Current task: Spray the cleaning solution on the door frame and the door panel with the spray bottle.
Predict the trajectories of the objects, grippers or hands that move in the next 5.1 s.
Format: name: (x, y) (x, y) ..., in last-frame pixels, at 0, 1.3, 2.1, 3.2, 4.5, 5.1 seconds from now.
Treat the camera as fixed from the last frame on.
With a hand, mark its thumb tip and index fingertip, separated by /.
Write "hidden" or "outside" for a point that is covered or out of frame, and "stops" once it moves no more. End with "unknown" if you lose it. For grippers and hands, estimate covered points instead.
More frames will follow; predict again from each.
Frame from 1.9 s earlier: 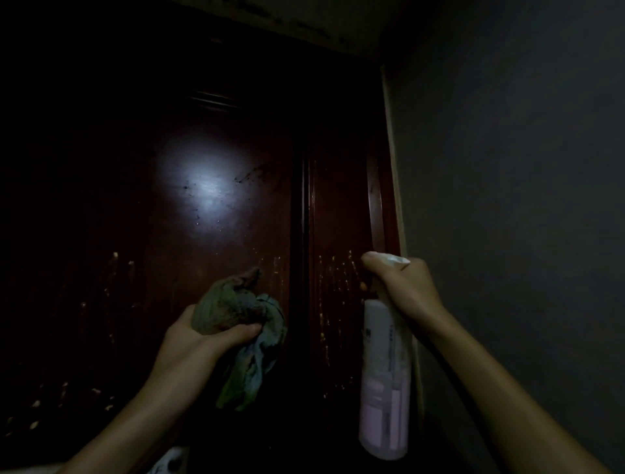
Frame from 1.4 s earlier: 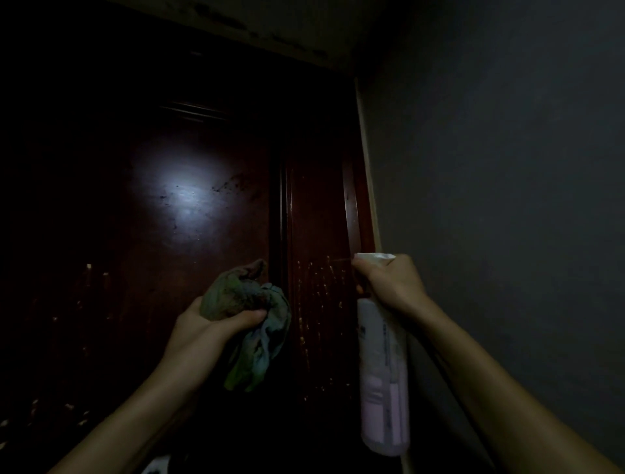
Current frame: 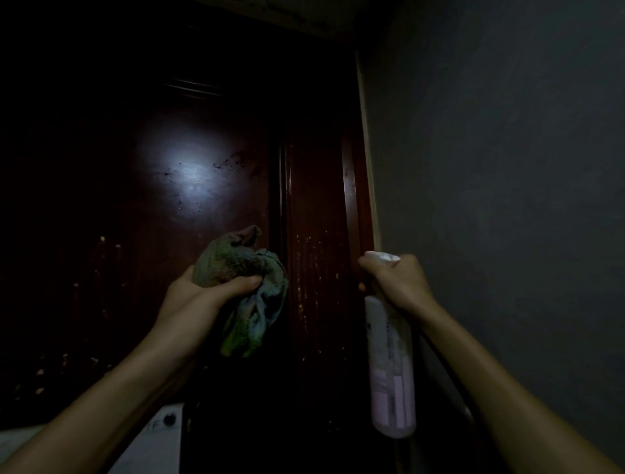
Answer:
pink spray bottle with white trigger: (390, 350) (347, 383) (343, 410) (351, 333) (372, 344) (383, 422)
green multicolored cloth: (244, 285) (201, 315) (192, 361) (207, 332) (223, 321) (218, 343)
left hand: (261, 283)/(250, 263) (218, 309)/(209, 292) (208, 357)/(198, 334) (222, 324)/(209, 305) (242, 314)/(233, 294) (235, 337)/(226, 319)
right hand: (363, 259)/(363, 278) (324, 294)/(319, 298) (323, 316)/(323, 337) (333, 243)/(346, 224) (351, 251)/(363, 229) (342, 318)/(347, 302)

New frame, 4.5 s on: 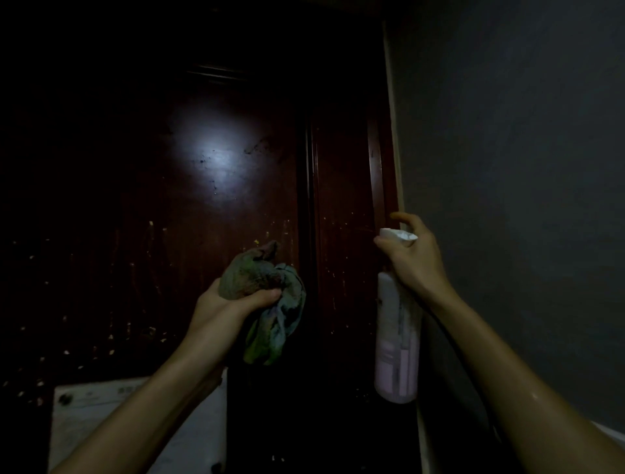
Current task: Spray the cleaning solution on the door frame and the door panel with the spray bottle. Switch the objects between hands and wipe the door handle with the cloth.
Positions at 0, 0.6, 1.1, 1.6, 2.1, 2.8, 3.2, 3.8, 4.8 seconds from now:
pink spray bottle with white trigger: (398, 321) (408, 390) (406, 453) outside outside outside outside (295, 443) (294, 435)
green multicolored cloth: (265, 297) (260, 316) (259, 336) (277, 394) (297, 398) (272, 406) outside outside (356, 408)
left hand: (281, 292)/(271, 274) (274, 311)/(265, 295) (273, 337)/(254, 310) (298, 406)/(262, 374) (314, 410)/(283, 375) (289, 415)/(265, 384) outside/(278, 443) outside (298, 375)/(306, 370)
right hand: (379, 234)/(390, 212) (370, 296)/(374, 281) (376, 349)/(378, 335) (383, 426)/(393, 402) (388, 466)/(409, 428) (397, 458)/(413, 440) (335, 442)/(341, 427) (293, 429)/(289, 390) (365, 439)/(377, 408)

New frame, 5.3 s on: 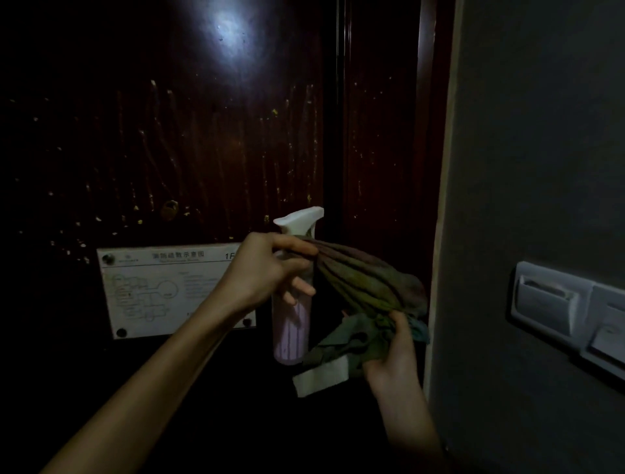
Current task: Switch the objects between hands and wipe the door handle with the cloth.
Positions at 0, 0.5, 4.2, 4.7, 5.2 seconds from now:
pink spray bottle with white trigger: (292, 298) (293, 279) outside (253, 469) (252, 456)
green multicolored cloth: (369, 308) (378, 273) hidden hidden (360, 388)
left hand: (306, 262)/(315, 253) (296, 244)/(290, 232) (253, 395)/(251, 402) unknown
right hand: (362, 317)/(371, 307) (409, 270)/(395, 260) unknown

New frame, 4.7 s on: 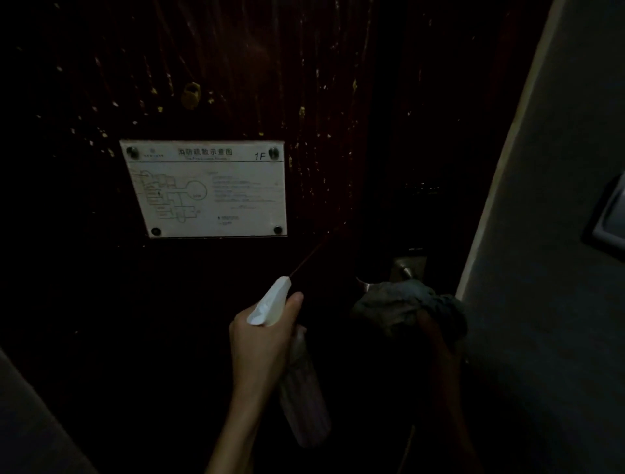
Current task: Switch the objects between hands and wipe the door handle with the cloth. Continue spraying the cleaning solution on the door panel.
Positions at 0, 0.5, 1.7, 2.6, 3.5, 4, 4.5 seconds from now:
pink spray bottle with white trigger: (288, 356) (288, 345) outside outside outside outside outside
green multicolored cloth: hidden (396, 297) (181, 187) (159, 201) (135, 228) (144, 228) (153, 229)

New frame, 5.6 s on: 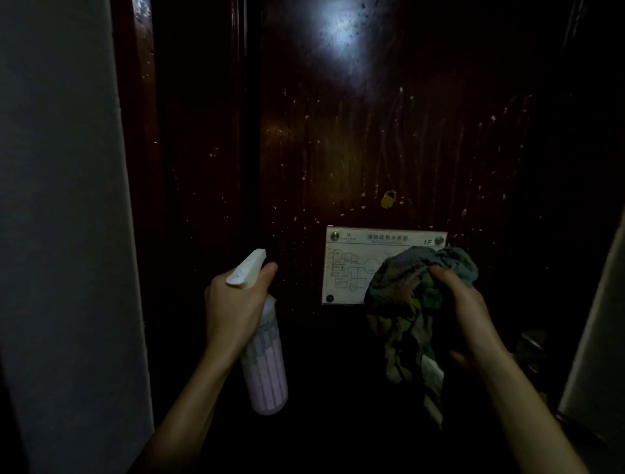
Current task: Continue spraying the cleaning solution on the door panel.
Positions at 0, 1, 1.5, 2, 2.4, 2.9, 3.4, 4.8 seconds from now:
pink spray bottle with white trigger: (262, 339) (247, 202) (317, 192) (366, 193) (383, 192) (400, 196) (451, 218) (492, 208)
green multicolored cloth: (415, 310) (378, 204) (453, 199) (504, 197) (509, 203) (518, 214) (563, 215) (607, 219)
left hand: (273, 265)/(267, 287) (252, 110)/(240, 116) (333, 109)/(324, 112) (386, 105)/(368, 111) (410, 102)/(390, 96) (426, 102)/(404, 97) (484, 131)/(465, 128) (538, 118)/(508, 121)
right hand: (429, 265)/(416, 266) (396, 166)/(391, 170) (471, 159)/(457, 165) (527, 154)/(510, 159) (530, 164)/(510, 168) (539, 176)/(516, 182) (589, 173)/(563, 179) outside/(608, 183)

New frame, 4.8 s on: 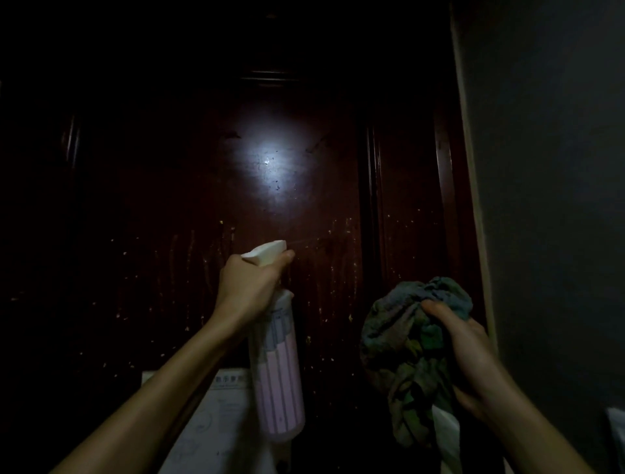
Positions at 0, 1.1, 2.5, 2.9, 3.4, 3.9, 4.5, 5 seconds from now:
pink spray bottle with white trigger: (274, 346) (277, 366) (271, 438) (277, 434) (267, 445) outside outside outside
green multicolored cloth: (412, 350) (433, 363) (430, 390) (429, 395) (430, 402) (411, 426) (410, 446) outside
left hand: (299, 248)/(287, 249) (314, 265)/(302, 263) (308, 327)/(303, 315) (314, 328)/(303, 317) (306, 329)/(301, 319) (276, 357)/(266, 350) (272, 377)/(271, 381) (309, 421)/(305, 421)
right hand: (422, 300)/(409, 305) (441, 314)/(428, 317) (432, 337)/(423, 339) (431, 341)/(423, 342) (433, 348)/(421, 348) (414, 371)/(404, 372) (413, 388)/(399, 388) (375, 423)/(388, 399)

